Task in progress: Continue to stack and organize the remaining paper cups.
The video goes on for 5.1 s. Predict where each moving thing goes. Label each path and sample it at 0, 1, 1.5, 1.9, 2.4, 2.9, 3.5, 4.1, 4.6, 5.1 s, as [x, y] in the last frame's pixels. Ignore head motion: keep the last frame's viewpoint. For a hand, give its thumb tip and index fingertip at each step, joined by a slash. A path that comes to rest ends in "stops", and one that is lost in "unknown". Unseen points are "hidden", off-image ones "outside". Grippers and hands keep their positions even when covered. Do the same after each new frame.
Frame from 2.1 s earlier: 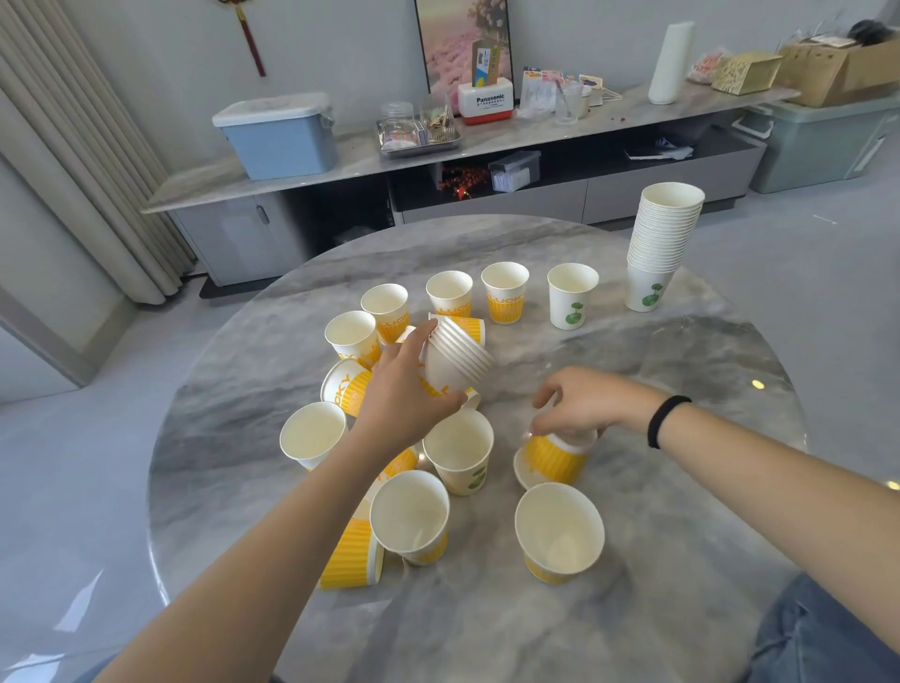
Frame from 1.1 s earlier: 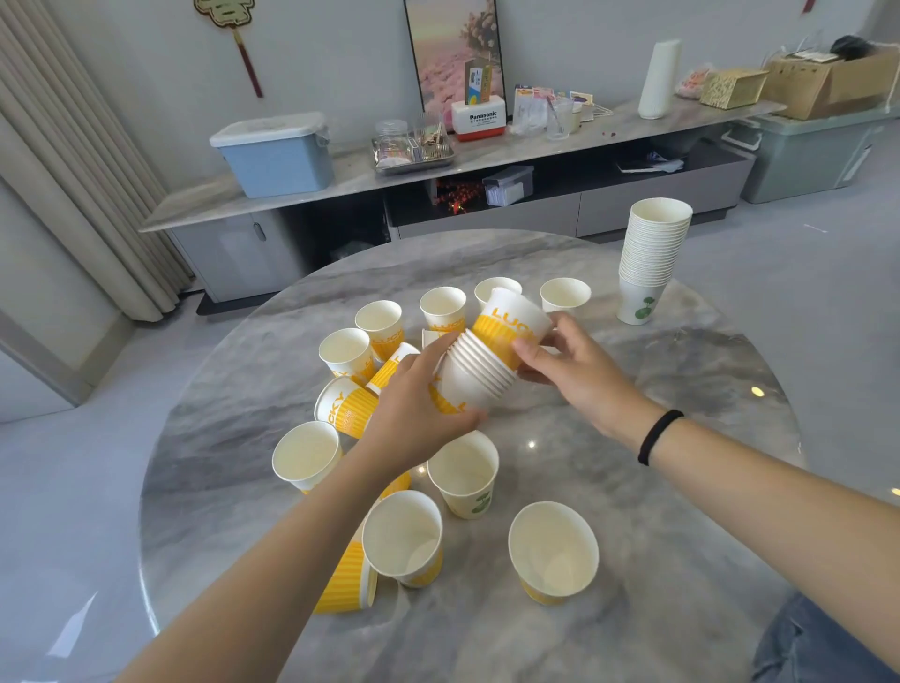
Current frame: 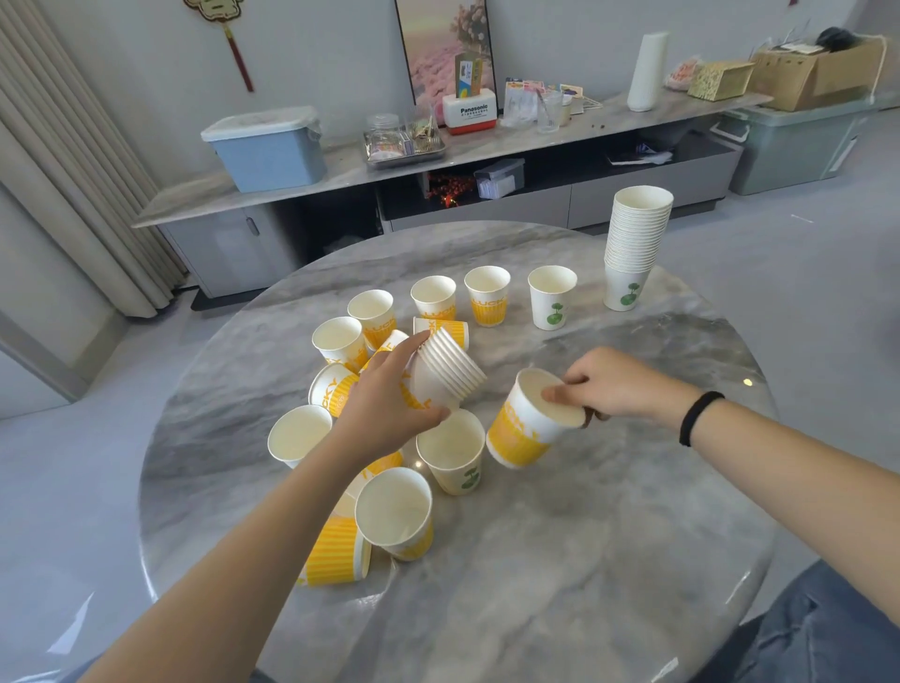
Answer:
stack of yellow paper cups: [439, 372] [369, 382] [350, 365] [442, 366] [535, 351] [524, 387] [539, 362] stops
yellow paper cup: [397, 515] [398, 514] [412, 435] [487, 289] hidden hidden hidden hidden hidden hidden
yellow paper cup: [333, 552] [333, 552] [333, 552] [333, 552] [333, 552] [333, 552] [302, 557] [268, 509] hidden hidden
yellow paper cup: [374, 469] [374, 469] [374, 469] [374, 469] [374, 469] [374, 469] [331, 480] [329, 501] [359, 468] [363, 435]
left hand: [451, 411]/[429, 326] [369, 424]/[345, 337] [369, 391]/[324, 325] [460, 394]/[443, 320] [568, 363]/[527, 325] [459, 382]/[455, 361] [307, 520]/[291, 489] [301, 467]/[303, 449] [279, 426]/[279, 452] [300, 385]/[298, 380]
right hand: [540, 391]/[575, 409] [408, 506]/[400, 481] [420, 417]/[418, 413] [521, 275]/[516, 286] [544, 328]/[545, 341] [482, 375]/[481, 358] [351, 482]/[331, 446] [325, 535]/[329, 468] [355, 492]/[378, 439] [352, 453]/[389, 411]

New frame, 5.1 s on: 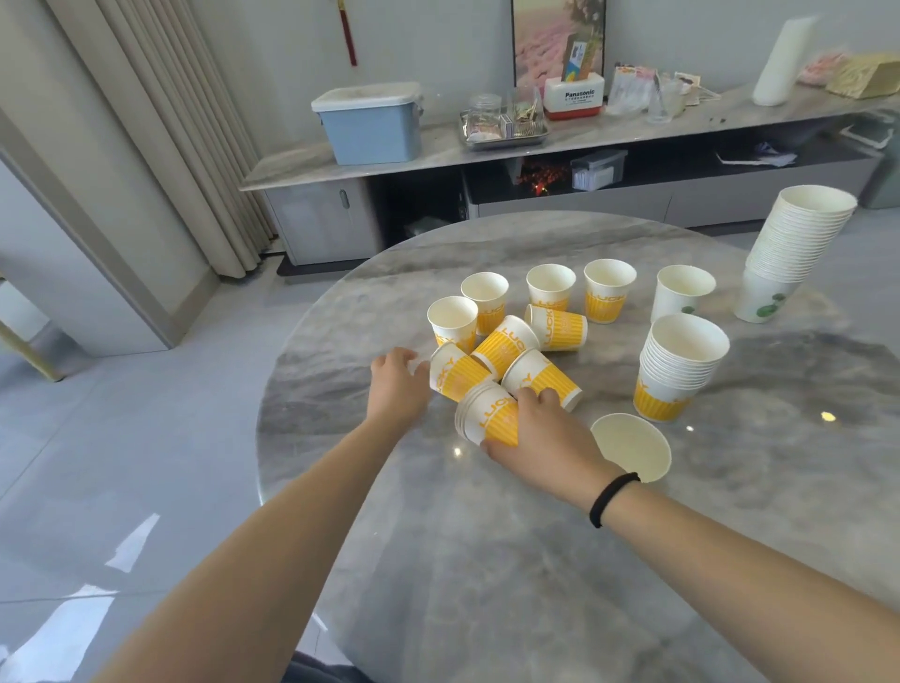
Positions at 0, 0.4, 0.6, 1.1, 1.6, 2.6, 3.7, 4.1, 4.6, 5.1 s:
stack of yellow paper cups: [676, 369] [676, 369] [676, 369] [676, 369] [676, 369] [675, 367] [685, 342] stops
yellow paper cup: [496, 420] [494, 408] [493, 382] [512, 376] [563, 346] hidden hidden hidden hidden hidden
yellow paper cup: [453, 323] [453, 323] [453, 323] [456, 352] hidden hidden hidden hidden hidden hidden
yellow paper cup: [505, 346] [505, 346] [505, 346] [505, 346] [505, 346] [505, 346] [505, 346] [526, 340] [545, 320] [509, 243]
yellow paper cup: [543, 380] [543, 380] [543, 380] [543, 380] [543, 380] [543, 380] [580, 339] [580, 358] [568, 369] [522, 278]
left hand: [422, 360]/[415, 354] [442, 350]/[440, 372] [460, 337]/[467, 358] [440, 321]/[447, 334] [509, 300]/[528, 320] [640, 293]/[650, 293] [559, 283]/[567, 288] [533, 355]/[515, 318] [544, 303]/[529, 320] [512, 254]/[513, 264]
right hand: [480, 436]/[515, 398] [479, 423]/[514, 390] [476, 397]/[510, 363] [497, 390]/[530, 360] [544, 364]/[569, 325] [681, 336]/[715, 272] [580, 362]/[596, 297] [579, 370]/[600, 313] [557, 381]/[569, 325] [507, 294]/[535, 254]

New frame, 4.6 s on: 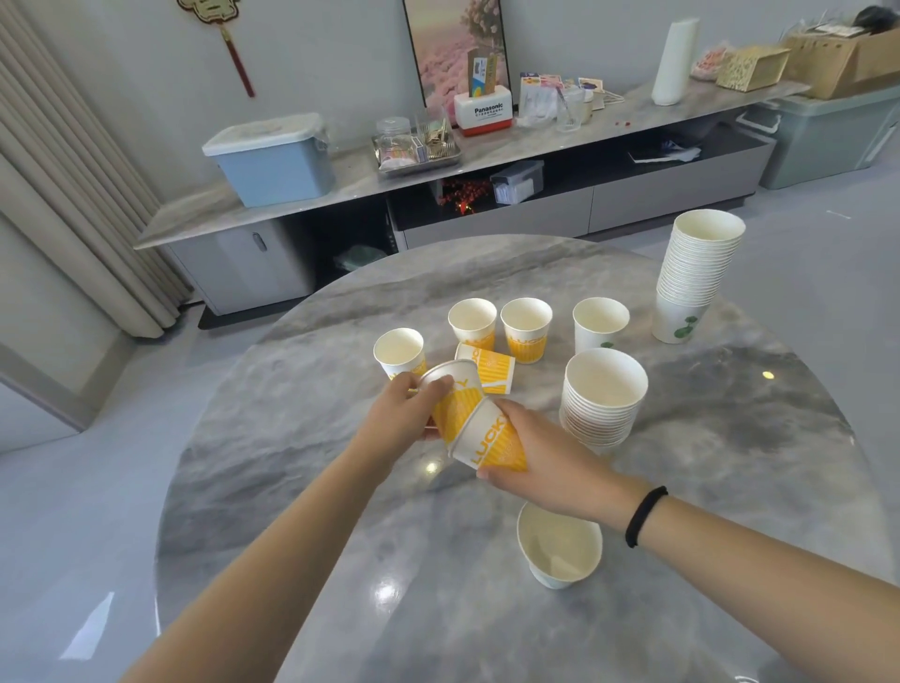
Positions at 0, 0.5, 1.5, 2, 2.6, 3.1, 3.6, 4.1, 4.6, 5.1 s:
yellow paper cup: [401, 355] [401, 355] [401, 355] [409, 368] [426, 370] [426, 366] [445, 361] [451, 367] [480, 373] [611, 331]
yellow paper cup: [474, 324] [474, 324] [474, 324] [474, 324] [474, 324] [453, 281] hidden hidden hidden hidden
yellow paper cup: [526, 328] [526, 328] [526, 328] [526, 328] [526, 328] [526, 328] [526, 328] [499, 275] [481, 317] hidden
yellow paper cup: [487, 369] [487, 369] [487, 369] [439, 345] hidden hidden hidden hidden hidden hidden
yellow paper cup: [453, 396] [399, 316] hidden hidden hidden hidden hidden hidden hidden hidden
yellow paper cup: [488, 438] [421, 339] hidden hidden hidden hidden hidden hidden hidden hidden
left hand: [450, 375]/[441, 389] [410, 324]/[411, 338] [414, 364]/[400, 329] [423, 366]/[387, 324] [448, 370]/[393, 314] [445, 364]/[390, 314] [464, 366]/[409, 311] [469, 371]/[434, 329] [506, 365]/[470, 320] [639, 317]/[585, 266]
right hand: [470, 467]/[481, 393] [411, 369]/[440, 314] [482, 382]/[474, 386] [471, 309]/[455, 296] [458, 306]/[442, 286] [458, 294]/[456, 302] [479, 309]/[468, 290] [497, 292]/[491, 274] [493, 322]/[474, 319] [615, 284]/[580, 252]

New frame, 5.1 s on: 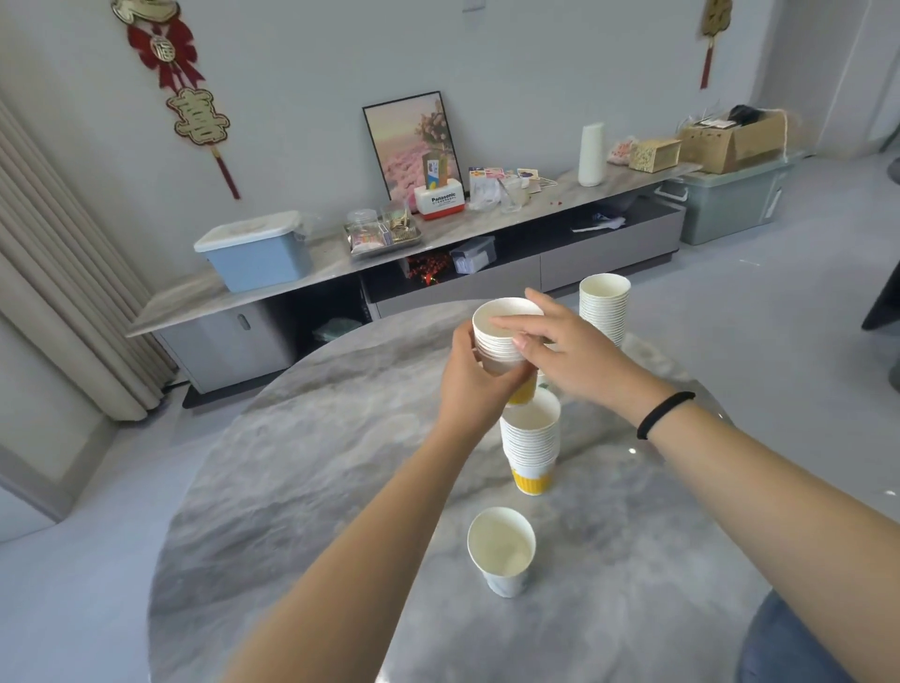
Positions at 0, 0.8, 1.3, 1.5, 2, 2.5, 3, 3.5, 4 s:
stack of yellow paper cups: [532, 444] [562, 446] [633, 382] [629, 380] [634, 367] [632, 357] stops
white paper cup with green print: [502, 551] [502, 551] [502, 551] [502, 551] [502, 551] [513, 544] [527, 334] [534, 350] [600, 216]
white paper cup with green print: [535, 372] [535, 372] [535, 372] [535, 372] [535, 372] [535, 372] [535, 372] [534, 377] [603, 243]
left hand: [534, 358]/[495, 324] [587, 407]/[555, 377] [666, 341]/[632, 323] [661, 345]/[625, 324] [578, 427]/[575, 415] [534, 566]/[513, 491] [544, 341]/[513, 298] [547, 359]/[523, 320] [622, 226]/[582, 198]
right hand: [511, 336]/[487, 315] [573, 369]/[558, 375] [664, 314]/[649, 313] [661, 311]/[652, 320] [614, 384]/[610, 401] [519, 495]/[514, 510] [541, 328]/[527, 315] [545, 341]/[532, 341] [624, 201]/[612, 199]

